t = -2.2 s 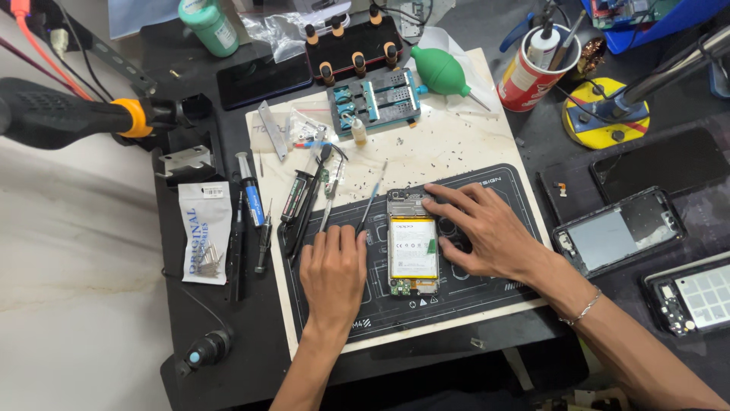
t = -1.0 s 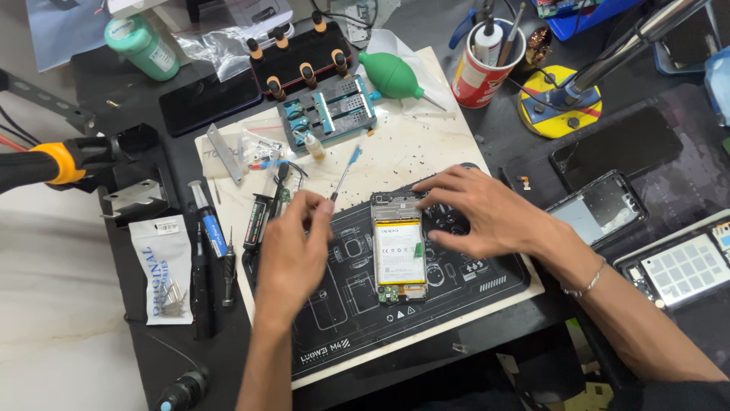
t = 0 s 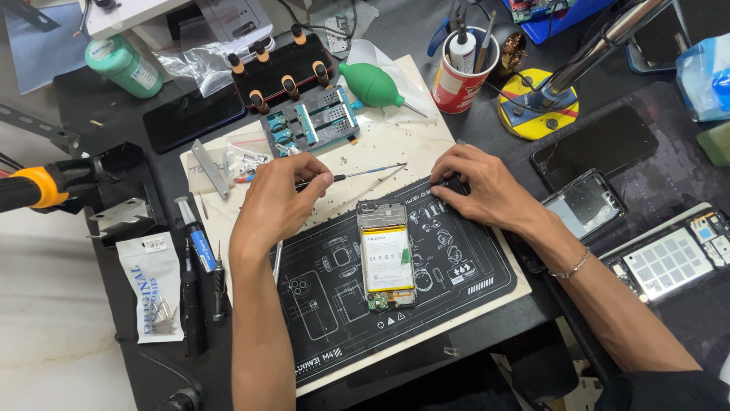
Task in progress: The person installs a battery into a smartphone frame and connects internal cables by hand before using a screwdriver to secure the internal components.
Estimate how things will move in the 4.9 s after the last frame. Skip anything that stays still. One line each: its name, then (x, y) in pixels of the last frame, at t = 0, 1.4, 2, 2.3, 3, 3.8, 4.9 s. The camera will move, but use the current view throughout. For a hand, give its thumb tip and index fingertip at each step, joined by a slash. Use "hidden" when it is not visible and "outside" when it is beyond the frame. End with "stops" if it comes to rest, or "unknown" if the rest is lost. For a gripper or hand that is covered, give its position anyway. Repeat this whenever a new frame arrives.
precision screwdriver with blue tape on its shaft: (339, 178) (323, 213) (325, 216) (329, 217) (338, 217) (342, 204) (356, 213)
left hand: (328, 177)/(324, 174) (310, 210)/(305, 208) (315, 215)/(310, 208) (317, 220)/(314, 212) (328, 215)/(323, 200) (342, 191)/(329, 189) (369, 212)/(363, 189)
right hand: (434, 194)/(436, 178) (401, 217)/(398, 210) (401, 219)/(399, 211) (401, 218)/(402, 212) (402, 217)/(403, 212) (401, 235)/(392, 212) (403, 238)/(394, 222)

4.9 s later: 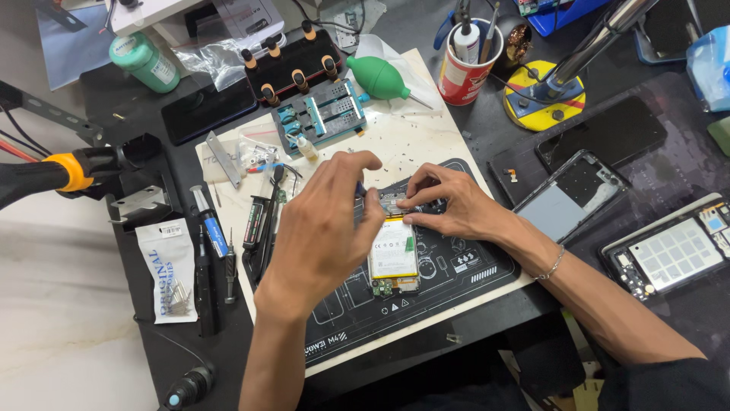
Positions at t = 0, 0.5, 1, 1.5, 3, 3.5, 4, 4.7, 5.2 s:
precision screwdriver with blue tape on its shaft: (363, 193) (374, 204) hidden hidden hidden hidden hidden hidden hidden
left hand: (375, 190)/(369, 168) (396, 194)/(374, 195) (371, 184)/(361, 194) (369, 194)/(367, 166) (375, 216)/(376, 175) (382, 210)/(381, 176) (384, 219)/(385, 163) (382, 214)/(386, 183) (379, 217)/(383, 177)

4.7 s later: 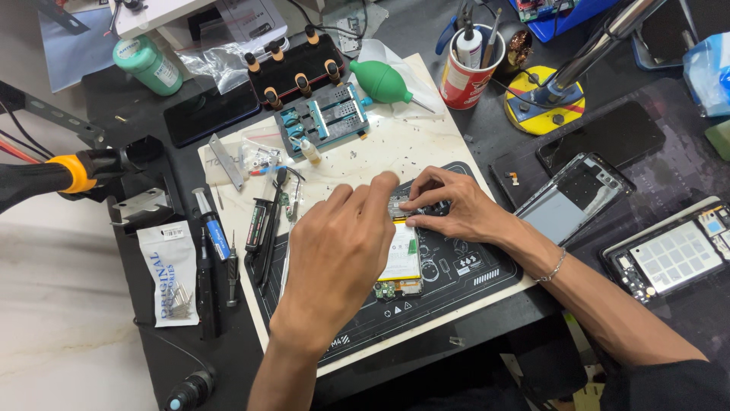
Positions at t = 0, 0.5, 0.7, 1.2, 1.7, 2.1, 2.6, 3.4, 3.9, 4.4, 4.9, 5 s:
precision screwdriver with blue tape on its shaft: hidden hidden hidden hidden hidden (367, 207) (336, 188) (359, 158) (357, 166) (355, 179) (349, 187) (349, 190)
opened smartphone with white and yellow battery: (399, 245) (399, 246) (398, 247) (397, 246) (398, 246) (397, 245) (393, 238) (394, 229) stops
left hand: (385, 216)/(389, 186) (382, 219)/(387, 179) (385, 212)/(377, 208) (386, 216)/(388, 181) (374, 200)/(376, 172) (358, 189)/(354, 168) (318, 176)/(316, 162) (341, 165)/(342, 154) (333, 170)/(337, 161) (328, 182)/(333, 173) (322, 188)/(328, 181) (323, 191)/(327, 185)
right hand: (412, 226)/(401, 209) (412, 226)/(403, 209) (412, 226)/(403, 209) (413, 226)/(402, 209) (414, 236)/(401, 211) (428, 309)/(417, 208) (417, 298)/(414, 200) (435, 184)/(433, 169) (427, 179)/(430, 153) (422, 184)/(418, 177) (419, 188)/(415, 182) (417, 191)/(413, 186)

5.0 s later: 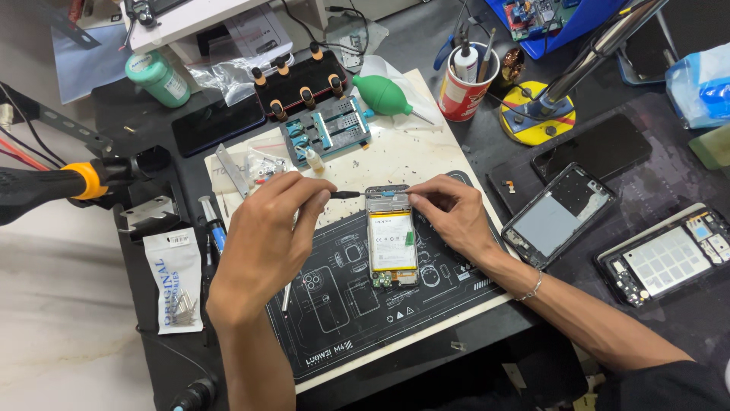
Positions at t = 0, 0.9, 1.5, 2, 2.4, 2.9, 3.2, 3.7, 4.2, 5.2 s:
precision screwdriver with blue tape on its shaft: (348, 194) (347, 201) (349, 196) (351, 201) (351, 203) (333, 199) (333, 199) (336, 195) (334, 194) hidden
left hand: (323, 194)/(327, 189) (325, 196)/(325, 190) (328, 191)/(324, 186) (334, 200)/(330, 193) (341, 202)/(335, 196) (332, 190)/(322, 187) (332, 189)/(320, 188) (336, 177)/(325, 182) (352, 180)/(342, 183) (333, 185)/(331, 151)
right hand: (413, 199)/(409, 194) (410, 207)/(406, 201) (409, 208)/(407, 202) (407, 212)/(408, 207) (404, 214)/(404, 203) (395, 226)/(390, 211) stops

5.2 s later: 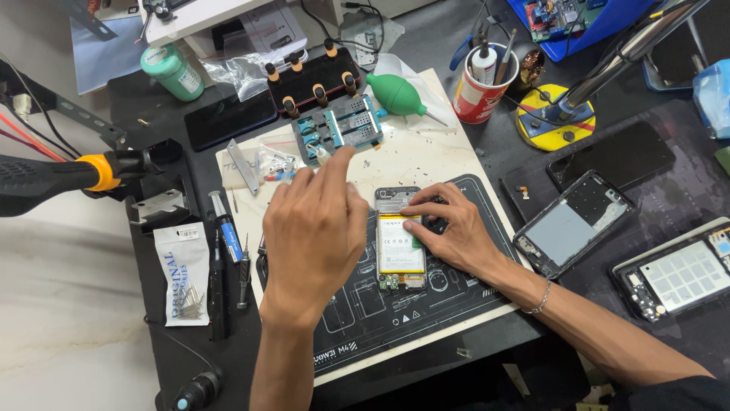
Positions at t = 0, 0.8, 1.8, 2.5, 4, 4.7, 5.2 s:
left hand: (348, 185)/(348, 150) (360, 204)/(364, 142) (361, 207)/(355, 180) (370, 207)/(362, 176) (364, 199)/(373, 145) (370, 200)/(379, 148) (385, 186)/(388, 153)

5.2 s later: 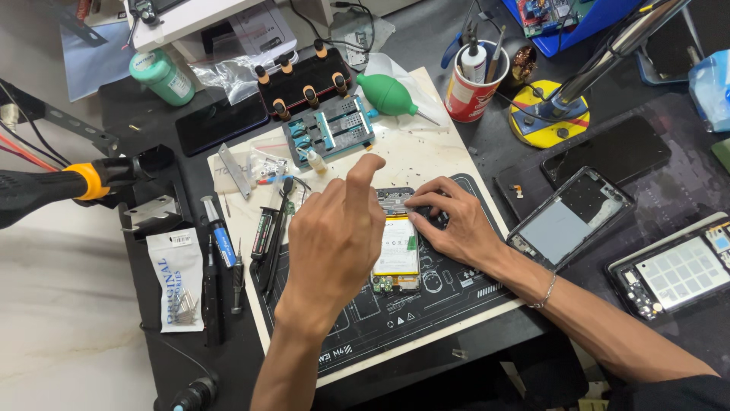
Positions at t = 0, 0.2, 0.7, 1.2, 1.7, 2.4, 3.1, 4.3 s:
left hand: (372, 190)/(373, 157) (368, 190)/(366, 155) (369, 188)/(370, 157) (363, 190)/(365, 157) (342, 187)/(342, 160) (377, 204)/(379, 195) (403, 178)/(417, 146) (351, 159)/(351, 146)

